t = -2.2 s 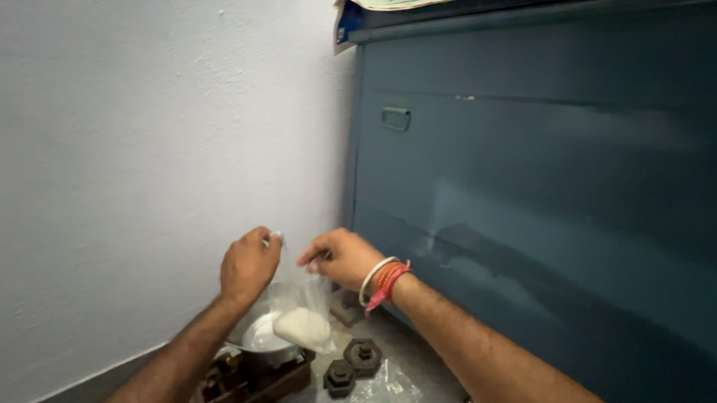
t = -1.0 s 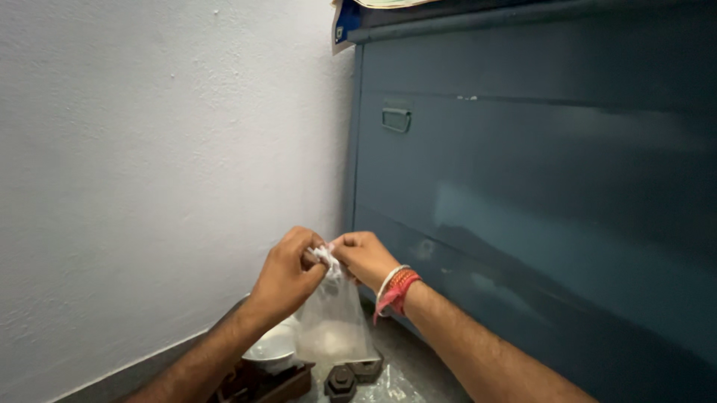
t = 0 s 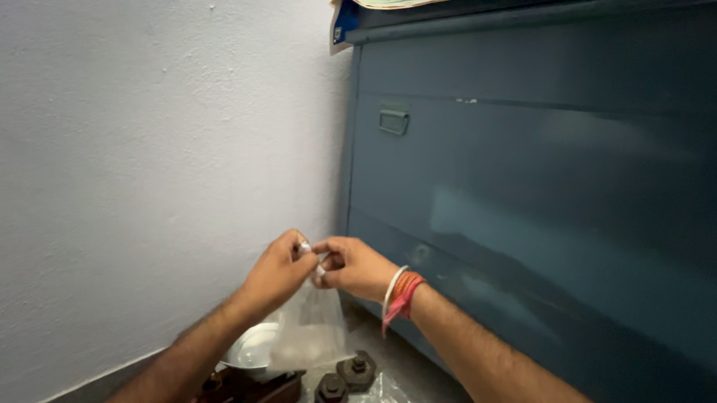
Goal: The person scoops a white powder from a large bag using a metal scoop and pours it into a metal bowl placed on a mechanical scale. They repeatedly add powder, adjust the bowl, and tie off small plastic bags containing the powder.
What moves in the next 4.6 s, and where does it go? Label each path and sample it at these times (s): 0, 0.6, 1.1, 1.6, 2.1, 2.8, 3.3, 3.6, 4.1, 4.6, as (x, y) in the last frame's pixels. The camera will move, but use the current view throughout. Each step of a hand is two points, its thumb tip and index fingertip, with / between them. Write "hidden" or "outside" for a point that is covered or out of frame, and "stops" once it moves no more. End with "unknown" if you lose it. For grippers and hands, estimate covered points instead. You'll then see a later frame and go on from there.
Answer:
small knotted plastic bag of white powder: (309, 331) (304, 315) (307, 291) (305, 296) (271, 353) outside outside outside outside hidden
left hand: (311, 256)/(307, 257) (306, 238)/(309, 243) (303, 215)/(301, 226) (282, 258)/(277, 270) (265, 285)/(244, 289) outside outside outside outside outside
right hand: (315, 280)/(306, 261) (318, 243)/(318, 241) (318, 217)/(316, 226) (348, 260)/(351, 271) (273, 274)/(277, 280) outside outside outside outside outside

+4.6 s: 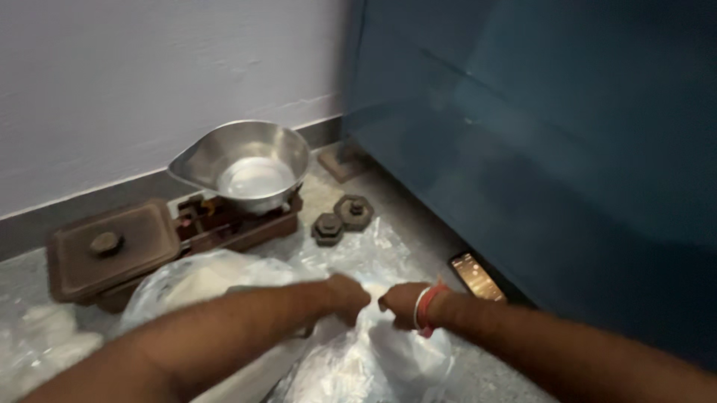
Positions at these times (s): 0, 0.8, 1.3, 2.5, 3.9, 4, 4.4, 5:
small clear plastic bag: (375, 327) (373, 323) (369, 238) (346, 116) (336, 105) (340, 101) (342, 98) (349, 100)
left hand: (347, 328)/(350, 314) (361, 305)/(360, 305) (375, 190)/(363, 209) (298, 79)/(297, 87) (315, 70)/(306, 63) (331, 66)/(322, 64) (336, 69)/(330, 55) (344, 93)/(334, 70)
right hand: (399, 326)/(384, 309) (399, 323)/(388, 302) (387, 253)/(389, 251) (384, 102)/(378, 107) (344, 87)/(348, 79) (343, 85)/(349, 77) (349, 80)/(357, 69) (349, 79)/(354, 66)

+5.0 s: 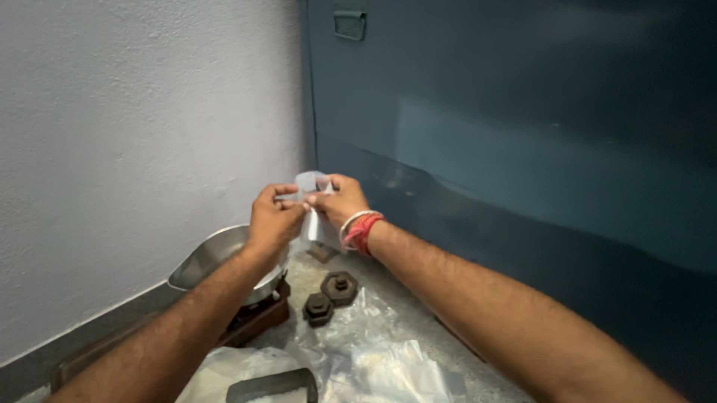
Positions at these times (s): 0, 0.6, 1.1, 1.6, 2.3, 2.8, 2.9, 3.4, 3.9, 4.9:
small clear plastic bag: (310, 208) (318, 216) (304, 211) (292, 207) (299, 221) (302, 217) (306, 214) (307, 218) (301, 219) (304, 213)
left hand: (306, 205)/(296, 189) (306, 207)/(298, 192) (282, 208)/(269, 192) (255, 208)/(243, 199) (273, 210)/(264, 212) (252, 219)/(260, 203) (259, 218)/(272, 200) (288, 227)/(275, 207) (251, 219)/(260, 202) (298, 197)/(292, 197)
right hand: (308, 195)/(310, 184) (305, 199)/(310, 192) (321, 206)/(324, 200) (333, 197)/(330, 198) (323, 205)/(328, 197) (345, 206)/(342, 197) (346, 201)/(341, 196) (322, 196)/(330, 189) (347, 211)/(334, 196) (311, 221)/(306, 218)

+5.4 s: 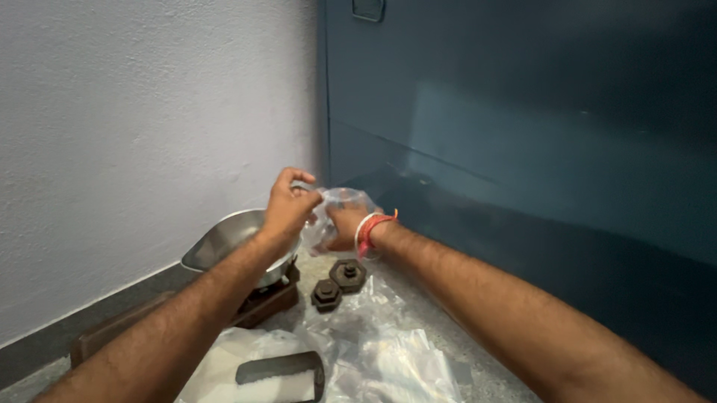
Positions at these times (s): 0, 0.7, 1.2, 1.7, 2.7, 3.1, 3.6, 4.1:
small clear plastic bag: (339, 218) (299, 199) (226, 239) (234, 241) (225, 235) (224, 232) (209, 240) (213, 238)
metal scoop: (280, 377) (280, 377) (280, 377) (280, 388) (264, 381) (264, 376) (260, 365) (279, 358)
left hand: (318, 197)/(311, 181) (265, 225)/(278, 203) (184, 251)/(187, 219) (197, 251)/(196, 221) (189, 244)/(188, 215) (191, 238)/(186, 211) (179, 246)/(177, 218) (187, 239)/(181, 218)
right hand: (324, 252)/(327, 213) (295, 222)/(284, 204) (245, 317)/(244, 295) outside/(290, 365) outside/(277, 361) outside/(283, 357) outside/(281, 352) (294, 398)/(294, 348)

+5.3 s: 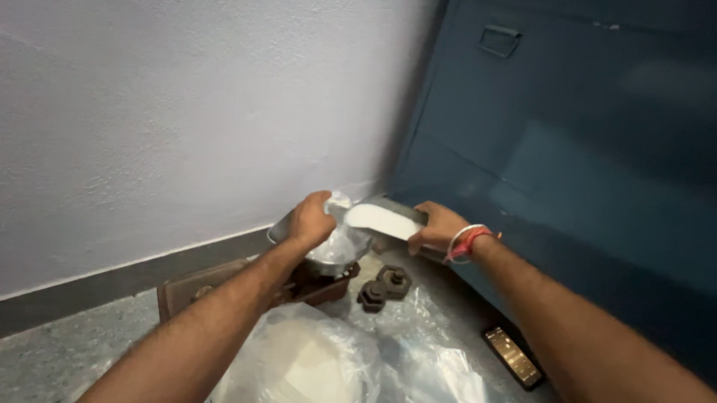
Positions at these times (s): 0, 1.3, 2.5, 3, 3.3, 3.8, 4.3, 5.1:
small clear plastic bag: (339, 233) (338, 246) stops
metal scoop: (388, 221) (373, 235) (366, 233) (366, 230) (368, 229) (369, 228) (368, 225) (378, 231)
left hand: (327, 213)/(329, 188) (318, 240)/(331, 217) (318, 248)/(329, 226) (319, 247)/(326, 226) (320, 248)/(327, 224) (319, 248)/(328, 225) (318, 248)/(327, 226) (318, 248)/(322, 221)
right hand: (413, 251)/(417, 213) (386, 260)/(394, 228) (378, 254)/(383, 219) (379, 252)/(386, 217) (382, 251)/(387, 215) (383, 251)/(387, 216) (387, 235)/(381, 204) (393, 254)/(404, 217)

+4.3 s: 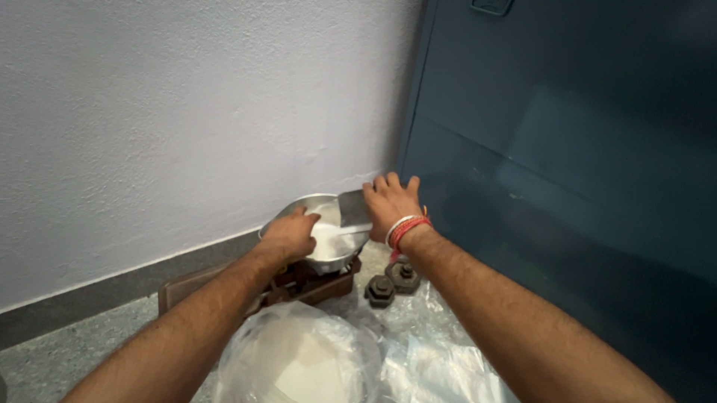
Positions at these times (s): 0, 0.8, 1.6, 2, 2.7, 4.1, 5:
metal scoop: (356, 213) (369, 218) (358, 261) (345, 340) (319, 375) (316, 363) (326, 353)
left hand: (307, 241)/(317, 216) (308, 241)/(311, 212) (292, 257)/(289, 244) (272, 376)/(277, 356) outside (256, 380)/(290, 322) (282, 348)/(290, 345)
right hand: (377, 222)/(368, 189) (385, 242)/(397, 201) (392, 285)/(379, 249) (373, 357)/(357, 313) (353, 390)/(340, 345) (346, 399)/(345, 344) (356, 391)/(352, 336)

